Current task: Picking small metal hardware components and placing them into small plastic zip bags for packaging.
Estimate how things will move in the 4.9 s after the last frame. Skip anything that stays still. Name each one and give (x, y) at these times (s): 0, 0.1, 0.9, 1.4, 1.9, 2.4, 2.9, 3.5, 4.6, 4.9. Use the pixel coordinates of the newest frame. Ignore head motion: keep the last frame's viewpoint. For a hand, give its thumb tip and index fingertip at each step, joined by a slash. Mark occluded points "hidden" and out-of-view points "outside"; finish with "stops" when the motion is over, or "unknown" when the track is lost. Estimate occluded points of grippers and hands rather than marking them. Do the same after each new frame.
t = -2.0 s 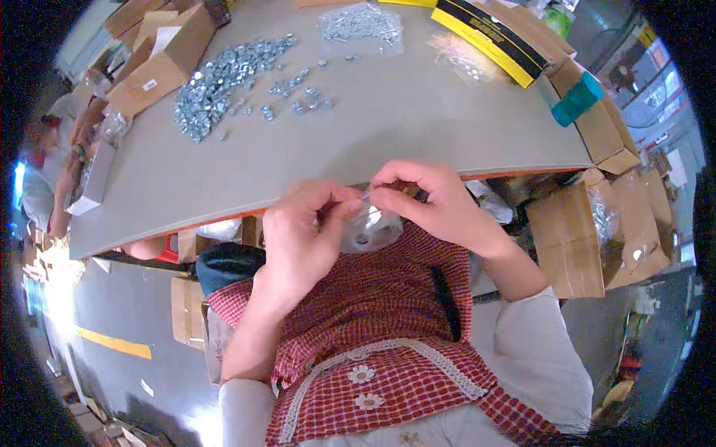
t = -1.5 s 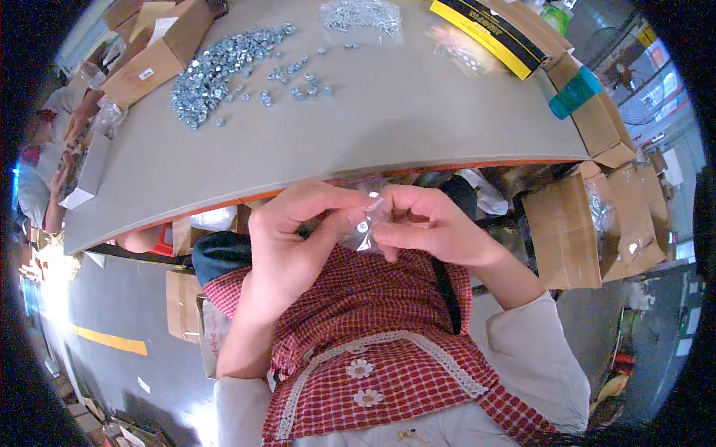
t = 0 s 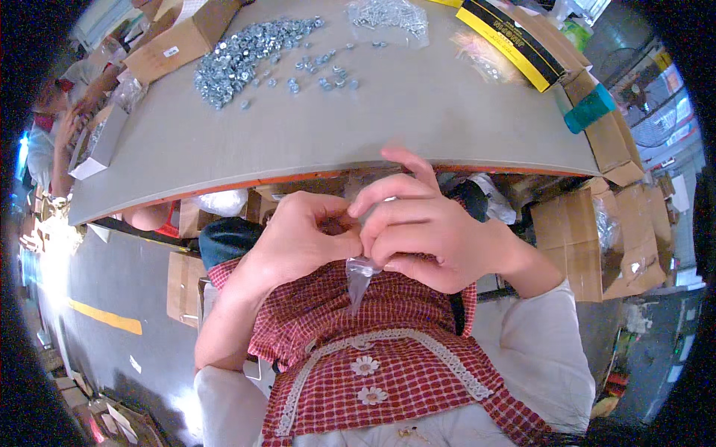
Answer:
small clear zip bag: (360, 268) (357, 257) (354, 192) (298, 211) (331, 220) (360, 227) (383, 233) hidden hidden hidden
bunch of silver metal nuts: (339, 79) (339, 79) (339, 79) (339, 79) (340, 90) (343, 103) hidden hidden hidden hidden
bunch of silver screws: hidden hidden hidden hidden hidden hidden hidden (377, 28) (400, 62) (411, 81)
left hand: (361, 236)/(355, 234) (356, 228)/(351, 227) (316, 183)/(330, 193) (319, 201)/(304, 199) (383, 230)/(372, 213) (404, 233)/(392, 217) (417, 229)/(405, 214) (411, 228)/(393, 214) (402, 230)/(393, 218) (405, 235)/(394, 226)
right hand: (391, 260)/(391, 260) (388, 260)/(386, 260) (430, 233)/(397, 215) (368, 162)/(340, 157) (356, 103)/(341, 80) (347, 96)/(333, 94) (379, 79)/(372, 90) (362, 33)/(374, 22) (409, 53)/(399, 48) (401, 91)/(402, 70)

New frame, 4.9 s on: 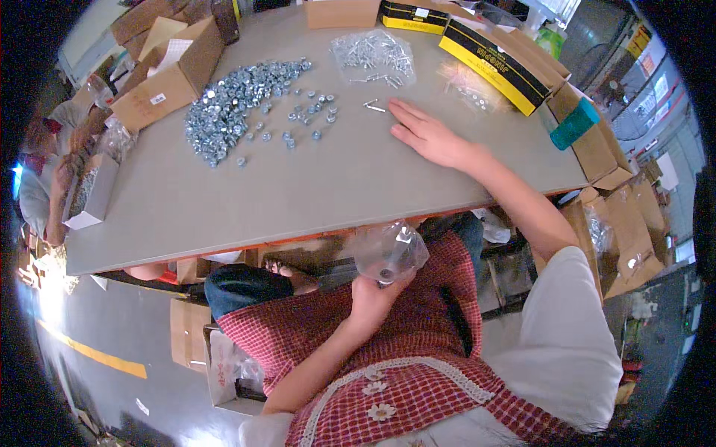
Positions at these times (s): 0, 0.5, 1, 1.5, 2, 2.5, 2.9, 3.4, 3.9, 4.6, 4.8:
small clear zip bag: hidden (378, 259) (367, 284) (357, 282) (414, 289) (480, 247) (519, 213) (606, 234) hidden hidden hidden
bunch of silver screws: (403, 121) (377, 232) hidden hidden hidden hidden hidden hidden hidden hidden hidden
left hand: (410, 275)/(397, 266) (402, 255)/(387, 240) (388, 293)/(381, 277) (349, 288)/(343, 271) (401, 277)/(397, 271) (474, 224)/(475, 220) (514, 195)/(517, 193) (481, 114)/(485, 98) (477, 114)/(478, 108) (472, 109)/(476, 100) (475, 111)/(477, 106)
right hand: (394, 132)/(393, 109) (444, 246)/(419, 231) (408, 279)/(393, 279) (380, 283)/(378, 276) (424, 282)/(422, 269) (496, 238)/(496, 225) (529, 214)/(526, 209) (623, 224)/(613, 232) (564, 239)/(570, 225) (569, 268)/(573, 267) (573, 276)/(574, 280)

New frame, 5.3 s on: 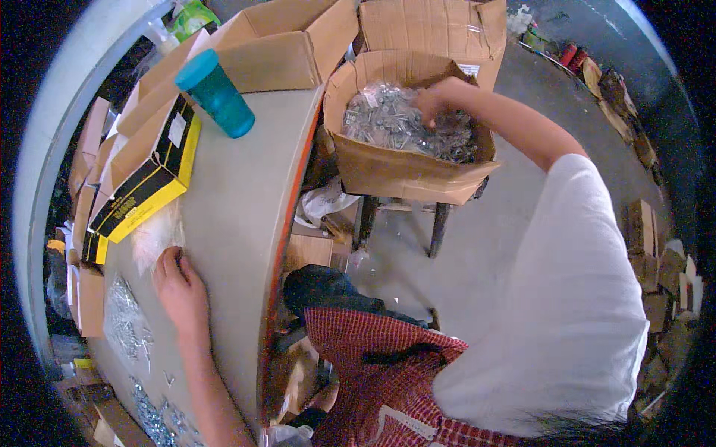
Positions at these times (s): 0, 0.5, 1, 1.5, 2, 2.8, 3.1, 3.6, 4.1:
small clear zip bag: hidden (183, 235) (186, 322) outside outside outside outside outside outside
left hand: (181, 262)/(174, 251) (181, 257)/(178, 246) (174, 326)/(161, 309) outside/(249, 440) outside outside outside outside outside
right hand: (433, 126)/(418, 111) (372, 160)/(371, 149) (271, 277)/(240, 244) outside outside outside outside outside outside

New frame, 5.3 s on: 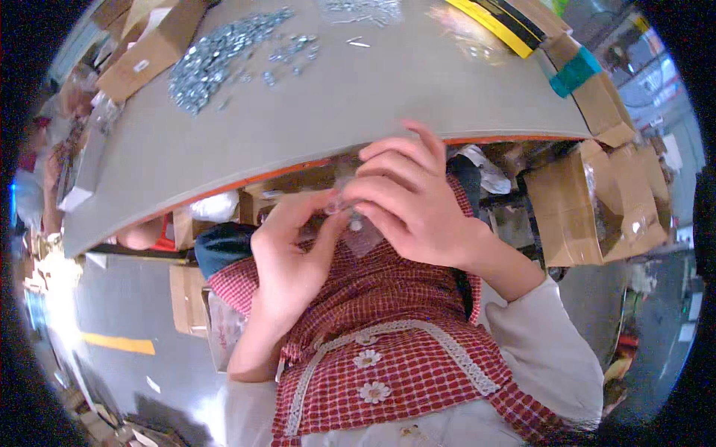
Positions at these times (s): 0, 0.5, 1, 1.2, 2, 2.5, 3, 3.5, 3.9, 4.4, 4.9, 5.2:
small clear zip bag: (356, 228) (358, 243) (329, 204) (318, 202) (283, 228) (340, 223) (385, 220) (380, 224) hidden hidden hidden (370, 204)
bunch of silver metal nuts: (303, 59) (303, 59) (303, 59) (303, 59) (303, 59) (298, 78) (330, 113) hidden hidden hidden hidden hidden
bunch of silver screws: hidden hidden hidden hidden hidden hidden hidden (365, 29) (364, 48) (360, 53) (360, 96) (376, 176)
left hand: (337, 218)/(330, 197) (336, 223)/(335, 230) (284, 199)/(291, 192) (279, 198)/(318, 203) (295, 212)/(283, 215) (390, 218)/(378, 204) (412, 221)/(399, 203) (409, 217)/(395, 207) (405, 213)/(389, 201) (404, 215)/(390, 203) (395, 208)/(378, 193) (392, 204)/(374, 191)
right hand: (367, 215)/(352, 199) (369, 234)/(361, 234) (376, 236)/(353, 226) (382, 241)/(350, 222) (329, 82)/(305, 66) (306, 88)/(289, 66) (332, 83)/(327, 114) (343, 41)/(347, 23) (354, 68)/(348, 47) (377, 70)/(387, 44) (361, 109)/(346, 94) (422, 190)/(394, 168)

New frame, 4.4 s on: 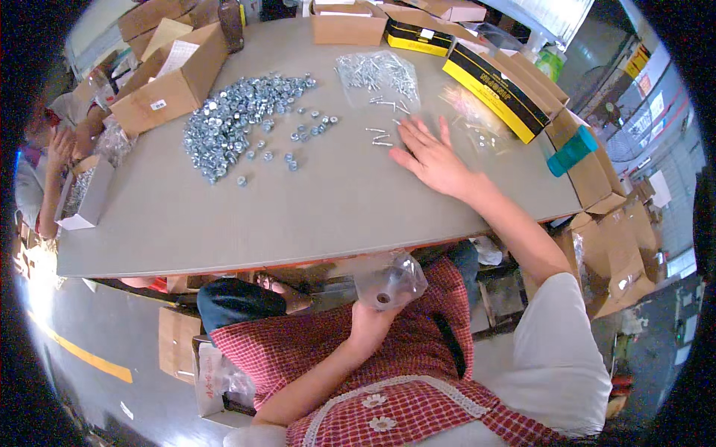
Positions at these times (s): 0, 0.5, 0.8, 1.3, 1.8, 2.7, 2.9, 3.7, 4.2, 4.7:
small clear zip bag: hidden hidden (374, 285) (375, 296) (354, 322) (389, 340) (457, 297) hidden hidden hidden
small clear zip bag: hidden hidden hidden hidden hidden hidden hidden (475, 131) (412, 207) (399, 272)
bunch of silver screws: (379, 137) (379, 187) (392, 274) hidden hidden hidden hidden hidden hidden hidden
left hand: (407, 299)/(394, 285) (400, 293)/(384, 276) (396, 286)/(380, 272) (392, 298)/(385, 280) (354, 322)/(345, 307) (366, 329)/(365, 325) (371, 297)/(374, 302) (359, 290)/(360, 287) (407, 234)/(397, 217) (383, 278)/(378, 271)
right hand: (395, 159)/(405, 129) (381, 206)/(366, 184) (435, 293)/(412, 273) (413, 297)/(399, 286) (374, 322)/(374, 316) (407, 336)/(413, 327) (476, 301)/(476, 298) (477, 137)/(483, 137) (450, 224)/(443, 207) (402, 260)/(411, 257)

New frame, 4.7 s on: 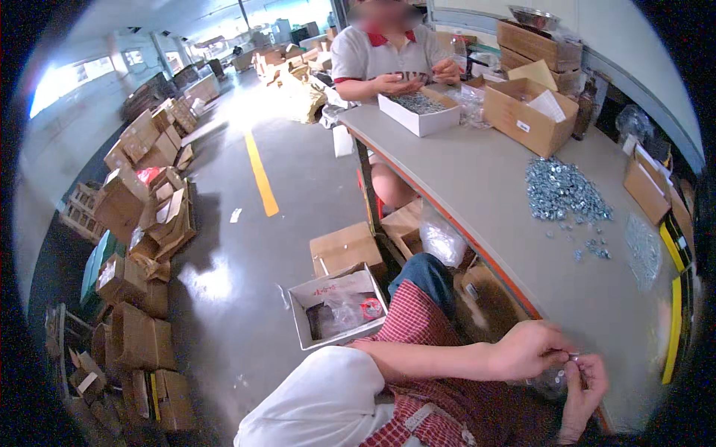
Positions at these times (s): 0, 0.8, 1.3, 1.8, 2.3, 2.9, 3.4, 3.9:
small clear zip bag: (566, 367) (556, 370) (538, 370) (534, 368) (543, 349) (549, 316) (494, 352) hidden
bunch of silver metal nuts: (597, 247) (597, 247) (597, 247) (597, 247) (597, 247) (597, 247) (594, 249) (601, 292)
left hand: (562, 358)/(562, 353) (550, 367)/(538, 358) (535, 366)/(535, 357) (534, 354)/(528, 353) (544, 332)/(547, 329) (533, 334)/(565, 301) (500, 358)/(502, 351) (528, 389)/(531, 381)
right hand: (571, 364)/(577, 367) (570, 366)/(572, 350) (545, 365)/(551, 351) (543, 364)/(547, 364) (533, 383)/(538, 361) (539, 370)/(544, 345) (600, 273)/(596, 246) (608, 314)/(601, 280)

